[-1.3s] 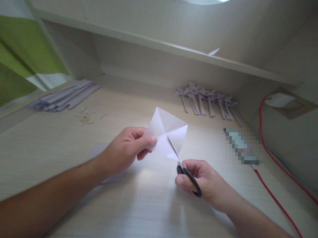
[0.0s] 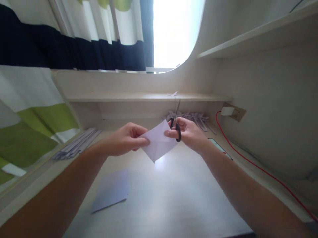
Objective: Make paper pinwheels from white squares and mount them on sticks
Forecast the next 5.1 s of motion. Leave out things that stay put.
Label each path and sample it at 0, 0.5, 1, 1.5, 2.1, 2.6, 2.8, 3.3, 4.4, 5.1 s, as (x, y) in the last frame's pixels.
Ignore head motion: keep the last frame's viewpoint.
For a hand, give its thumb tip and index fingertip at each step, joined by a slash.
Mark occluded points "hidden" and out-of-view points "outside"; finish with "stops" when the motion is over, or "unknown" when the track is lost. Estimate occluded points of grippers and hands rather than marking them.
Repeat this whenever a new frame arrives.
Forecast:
creased white paper square: (158, 141) (167, 120) (164, 119) (144, 108) (161, 118) (161, 120) (162, 120) (162, 117) (143, 106) (144, 107)
black-handled scissors: (176, 122) (191, 108) (185, 112) (177, 122) (181, 115) (179, 118) (181, 116) (182, 114) (168, 135) (168, 135)
left hand: (151, 143)/(147, 150) (165, 121)/(162, 131) (163, 123)/(156, 132) (141, 109)/(134, 119) (157, 122)/(152, 133) (155, 121)/(147, 130) (156, 119)/(151, 128) (160, 117)/(155, 130) (139, 108)/(136, 120) (140, 108)/(136, 121)
right hand: (166, 135)/(169, 129) (176, 116)/(178, 116) (171, 120)/(170, 119) (168, 126)/(170, 136) (167, 123)/(168, 125) (167, 131)/(172, 125) (167, 130)/(172, 124) (168, 124)/(169, 124) (163, 147)/(169, 152) (162, 145)/(171, 153)

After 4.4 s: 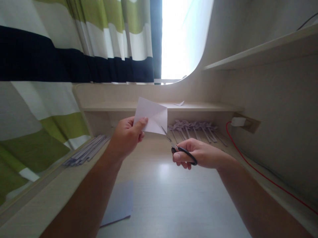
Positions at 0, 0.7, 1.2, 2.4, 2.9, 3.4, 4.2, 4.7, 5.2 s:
creased white paper square: (152, 116) (152, 117) (152, 117) (157, 121) (157, 121) (157, 121) (148, 116) (167, 145) (166, 125)
black-handled scissors: (176, 146) (176, 146) (177, 146) (177, 143) (178, 143) (178, 143) (188, 141) (185, 129) (185, 126)
left hand: (148, 119)/(145, 130) (148, 119)/(145, 131) (148, 119)/(144, 131) (154, 122)/(150, 135) (153, 122)/(149, 135) (154, 122)/(149, 135) (145, 118)/(141, 129) (165, 133)/(159, 141) (160, 126)/(156, 135)
right hand: (171, 160)/(178, 165) (171, 158)/(180, 166) (171, 157)/(180, 165) (171, 154)/(181, 162) (171, 154)/(182, 161) (171, 154)/(183, 161) (181, 148)/(189, 154) (175, 142)/(174, 139) (176, 134)/(178, 140)

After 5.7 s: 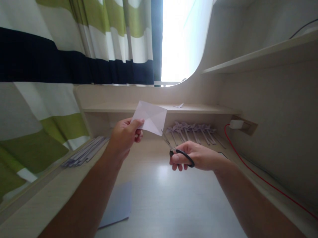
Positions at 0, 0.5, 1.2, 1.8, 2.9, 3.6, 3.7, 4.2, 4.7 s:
creased white paper square: (150, 118) (152, 118) (151, 121) (151, 120) (156, 123) (158, 123) (158, 123) (159, 122) (152, 124)
black-handled scissors: (174, 150) (173, 148) (173, 147) (172, 146) (174, 144) (174, 143) (174, 143) (175, 142) (173, 161)
left hand: (145, 120)/(139, 129) (148, 121)/(143, 130) (148, 123)/(142, 132) (148, 123)/(142, 132) (153, 125)/(147, 134) (155, 126)/(148, 135) (155, 126)/(148, 135) (155, 126)/(149, 134) (150, 125)/(146, 133)
right hand: (170, 163)/(173, 169) (167, 159)/(172, 167) (167, 155)/(174, 166) (167, 156)/(176, 165) (166, 154)/(177, 161) (166, 152)/(177, 161) (166, 152)/(177, 160) (167, 153)/(179, 160) (174, 173)/(182, 172)

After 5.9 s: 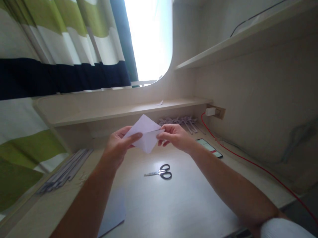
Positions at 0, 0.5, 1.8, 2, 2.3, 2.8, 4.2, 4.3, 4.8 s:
creased white paper square: (145, 133) (145, 141) (132, 131) (131, 130) (133, 131) (134, 131) (139, 130) (141, 128) (152, 126)
left hand: (143, 134)/(140, 129) (150, 147)/(149, 145) (141, 133)/(138, 128) (142, 132)/(138, 128) (142, 132)/(138, 128) (142, 130)/(139, 127) (136, 128)/(133, 125) (136, 127)/(132, 126) (126, 123)/(146, 134)
right hand: (155, 137)/(157, 138) (155, 143)/(157, 143) (151, 144)/(150, 142) (152, 142)/(151, 140) (152, 140)/(154, 138) (152, 141)/(156, 137) (157, 132)/(156, 129) (157, 130)/(157, 128) (159, 128)/(158, 127)

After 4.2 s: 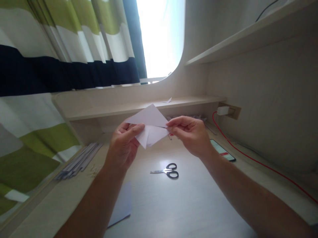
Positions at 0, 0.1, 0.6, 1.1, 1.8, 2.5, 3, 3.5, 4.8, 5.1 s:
creased white paper square: (149, 126) (150, 124) (161, 123) (155, 123) (138, 130) (138, 129) (141, 131) (141, 131) (149, 130) (147, 130)
left hand: (146, 124)/(142, 120) (145, 123)/(142, 122) (135, 118)/(155, 131) (143, 123)/(164, 141) (146, 130)/(144, 125) (146, 131)/(144, 130) (147, 134)/(146, 132) (148, 133)/(146, 129) (151, 130)/(148, 123) (152, 132)/(151, 129)
right hand: (166, 129)/(166, 126) (167, 127)/(167, 124) (169, 125)/(168, 123) (167, 129)/(165, 128) (163, 140)/(156, 137) (159, 142)/(155, 138) (157, 146)/(154, 144) (157, 144)/(155, 139) (161, 136)/(167, 126) (162, 137)/(161, 135)

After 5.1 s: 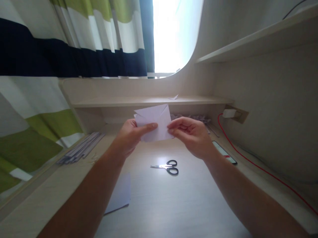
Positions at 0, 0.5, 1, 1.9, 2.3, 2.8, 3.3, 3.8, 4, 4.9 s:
creased white paper square: (155, 123) (153, 123) (154, 123) (153, 124) (153, 129) (154, 162) (156, 165) (155, 159) (154, 160) (154, 162)
left hand: (160, 125)/(158, 122) (157, 125)/(156, 123) (157, 125)/(156, 124) (158, 127)/(156, 126) (159, 130)/(156, 129) (158, 162)/(157, 161) (158, 162)/(156, 160) (160, 160)/(159, 158) (158, 160)/(158, 157) (158, 163)/(160, 159)
right hand: (169, 131)/(168, 129) (170, 138)/(167, 135) (168, 138)/(167, 136) (169, 138)/(169, 136) (167, 142)/(169, 135) (170, 154)/(170, 151) (168, 167)/(171, 160) (168, 166)/(168, 165) (171, 170)/(164, 167) (167, 171)/(165, 173)

